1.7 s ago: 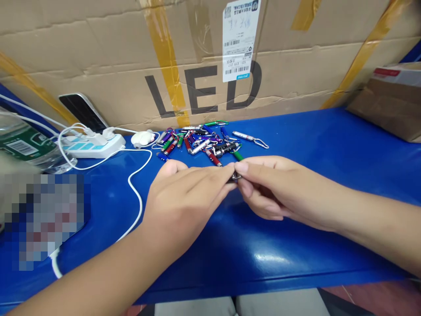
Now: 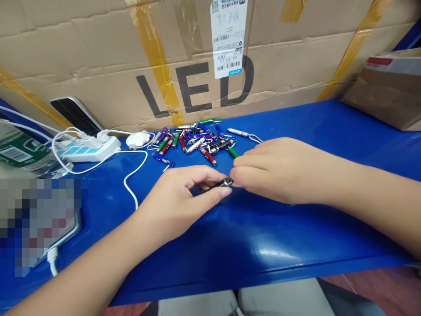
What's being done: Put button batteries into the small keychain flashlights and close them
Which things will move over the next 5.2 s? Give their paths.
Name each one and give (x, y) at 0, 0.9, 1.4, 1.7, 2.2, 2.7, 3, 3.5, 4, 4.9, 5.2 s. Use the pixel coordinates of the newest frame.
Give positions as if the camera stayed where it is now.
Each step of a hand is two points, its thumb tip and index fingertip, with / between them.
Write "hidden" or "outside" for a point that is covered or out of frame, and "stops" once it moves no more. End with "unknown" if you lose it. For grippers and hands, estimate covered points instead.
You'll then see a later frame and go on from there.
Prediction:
black keychain flashlight body: (219, 184) (217, 184) (217, 189) (211, 191) (213, 186) (218, 190) (218, 189) (213, 184) (216, 179) (211, 190) (208, 193)
silver flashlight end cap: (228, 182) (228, 180) (231, 185) (228, 186) (226, 182) (229, 188) (227, 185) (224, 180) (226, 173) (229, 171) (230, 174)
left hand: (229, 189)/(231, 188) (220, 184)/(227, 182) (231, 191)/(231, 190) (226, 192)/(229, 192) (221, 185)/(226, 183) (231, 194)/(231, 195) (228, 192)/(229, 192) (231, 188)/(230, 180) (227, 185)/(228, 172) (220, 193)/(226, 189) (206, 177)/(209, 172)
right hand: (235, 179)/(246, 187) (227, 176)/(246, 199) (237, 181)/(246, 188) (233, 187)/(243, 193) (223, 175)/(242, 195) (238, 181)/(238, 184) (235, 182)/(238, 190) (228, 179)/(235, 182) (230, 169)/(237, 175) (230, 168)/(242, 175) (231, 170)/(241, 177)

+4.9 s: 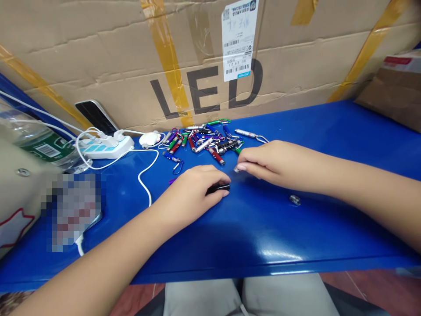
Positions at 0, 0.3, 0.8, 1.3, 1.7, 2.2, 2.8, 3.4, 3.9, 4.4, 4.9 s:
purple keychain flashlight body: (172, 182) (179, 179) (190, 176) (212, 158) (214, 162) (222, 163) (214, 165) (217, 170) stops
silver flashlight end cap: (236, 169) (237, 173) (235, 173) (236, 157) (239, 153) (238, 154) (240, 162) (236, 168) stops
left hand: (227, 190)/(233, 187) (214, 174)/(217, 170) (193, 176)/(195, 175) (216, 163)/(213, 149) (221, 166)/(216, 157) (228, 171)/(218, 162) (221, 169)/(226, 162) (227, 174)/(233, 165) (234, 175)/(234, 169) stops
right hand: (238, 167)/(248, 174) (238, 169)/(247, 176) (236, 170)/(242, 176) (236, 152)/(242, 166) (238, 146)/(242, 161) (242, 148)/(243, 160) (239, 154)/(250, 171) (238, 163)/(252, 180) (236, 171)/(245, 180) (238, 152)/(244, 183) (238, 167)/(249, 182)

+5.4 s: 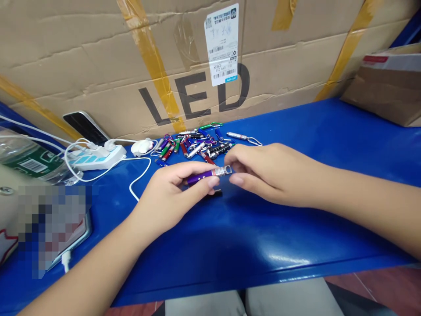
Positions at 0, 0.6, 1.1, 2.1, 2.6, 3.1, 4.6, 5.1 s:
purple keychain flashlight body: (200, 177) (202, 180) (201, 179) (206, 182) (203, 173) (190, 170) hidden hidden
silver flashlight end cap: (224, 170) (223, 176) (224, 173) (223, 179) (224, 170) (227, 160) (230, 178) (229, 182)
left hand: (221, 180)/(222, 172) (220, 183)/(222, 174) (221, 178)/(222, 174) (216, 185)/(223, 173) (217, 175)/(218, 169) (198, 171)/(200, 167) (223, 187)/(218, 178) (228, 192)/(227, 190)
right hand: (226, 175)/(232, 175) (226, 173)/(242, 188) (230, 173)/(232, 170) (221, 178)/(232, 197) (225, 170)/(235, 187) (230, 161)/(237, 176) (237, 177)/(233, 179) (236, 181)/(239, 185)

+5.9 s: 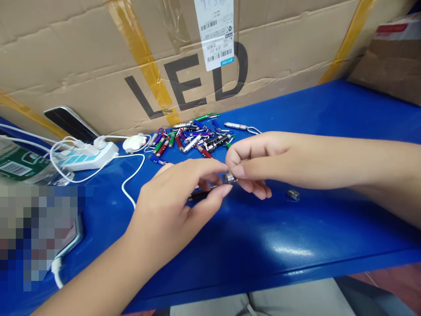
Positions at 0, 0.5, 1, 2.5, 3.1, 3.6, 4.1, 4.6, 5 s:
black keychain flashlight body: (199, 196) (199, 196) hidden (206, 191) (209, 177) (210, 179) (214, 177) (220, 188) (224, 179)
silver flashlight end cap: (229, 178) (224, 174) (223, 173) (239, 174) (233, 167) (231, 167) (234, 173) (238, 186) (232, 178)
left hand: (222, 183)/(225, 172) (220, 179)/(219, 172) (219, 179)/(216, 174) (206, 195)/(210, 188) (211, 184)/(211, 181) (208, 182)/(216, 179) (211, 179)/(218, 178) (218, 188)/(230, 185) (213, 188)/(230, 186)
right hand: (229, 172)/(241, 187) (226, 172)/(240, 194) (231, 178)/(234, 193) (243, 176)/(242, 180) (230, 175)/(227, 171) (229, 174)/(221, 171) (231, 179)/(209, 158) (235, 190)/(204, 171) (228, 187)/(216, 167)

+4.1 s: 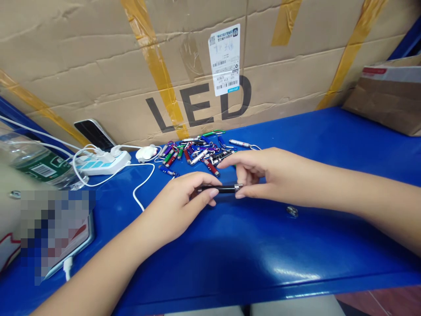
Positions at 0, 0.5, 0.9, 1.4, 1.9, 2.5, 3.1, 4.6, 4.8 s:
black keychain flashlight body: (220, 189) (225, 199) (230, 192) (217, 182) (226, 176) (237, 180) (239, 175) (214, 193) (214, 197)
silver flashlight end cap: (238, 187) (241, 199) (236, 191) (230, 177) (232, 174) (237, 174) (243, 175) (237, 161) (237, 162)
left hand: (217, 190)/(223, 190) (223, 199)/(234, 197) (219, 199)/(235, 198) (218, 187)/(226, 179) (216, 185)/(229, 181) (231, 189)/(239, 184) (231, 188)/(240, 182) (219, 196)/(229, 192) (217, 199)/(226, 197)
right hand: (235, 192)/(216, 172) (238, 202)/(212, 183) (232, 199)/(222, 180) (219, 175)/(241, 181) (220, 161)/(240, 181) (226, 143)/(248, 175) (222, 144)/(245, 179) (237, 162)/(250, 172) (238, 163)/(249, 171)

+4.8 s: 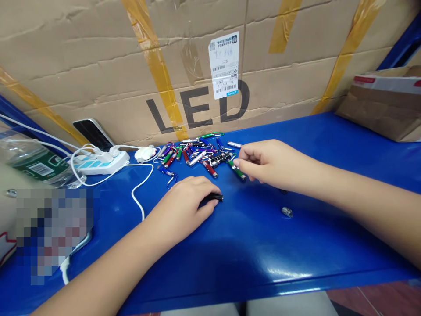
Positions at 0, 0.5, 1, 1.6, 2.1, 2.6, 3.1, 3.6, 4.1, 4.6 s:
black keychain flashlight body: (212, 197) (209, 197) (209, 197) (209, 197) (209, 197) (212, 193) (222, 190) (221, 190) hidden hidden
silver flashlight end cap: (235, 164) (234, 174) (233, 183) hidden hidden hidden hidden hidden hidden hidden
button battery: hidden hidden hidden hidden hidden hidden hidden (200, 183) (207, 181) (215, 180)
left hand: (215, 199)/(224, 198) (203, 183)/(206, 184) (185, 186)/(187, 183) (199, 188)/(202, 185) (179, 186)/(188, 183) (192, 197)/(198, 192) (192, 188)/(198, 181) (201, 182)/(206, 172) (211, 186)/(231, 163) (212, 182)/(227, 140)
right hand: (236, 164)/(246, 173) (235, 171)/(242, 176) (234, 182)/(239, 185) (238, 192)/(240, 196) (237, 191)/(235, 192) (221, 197)/(222, 194) (228, 194)/(226, 190) (223, 192)/(221, 187) (216, 182)/(218, 188) (216, 180)/(217, 191)

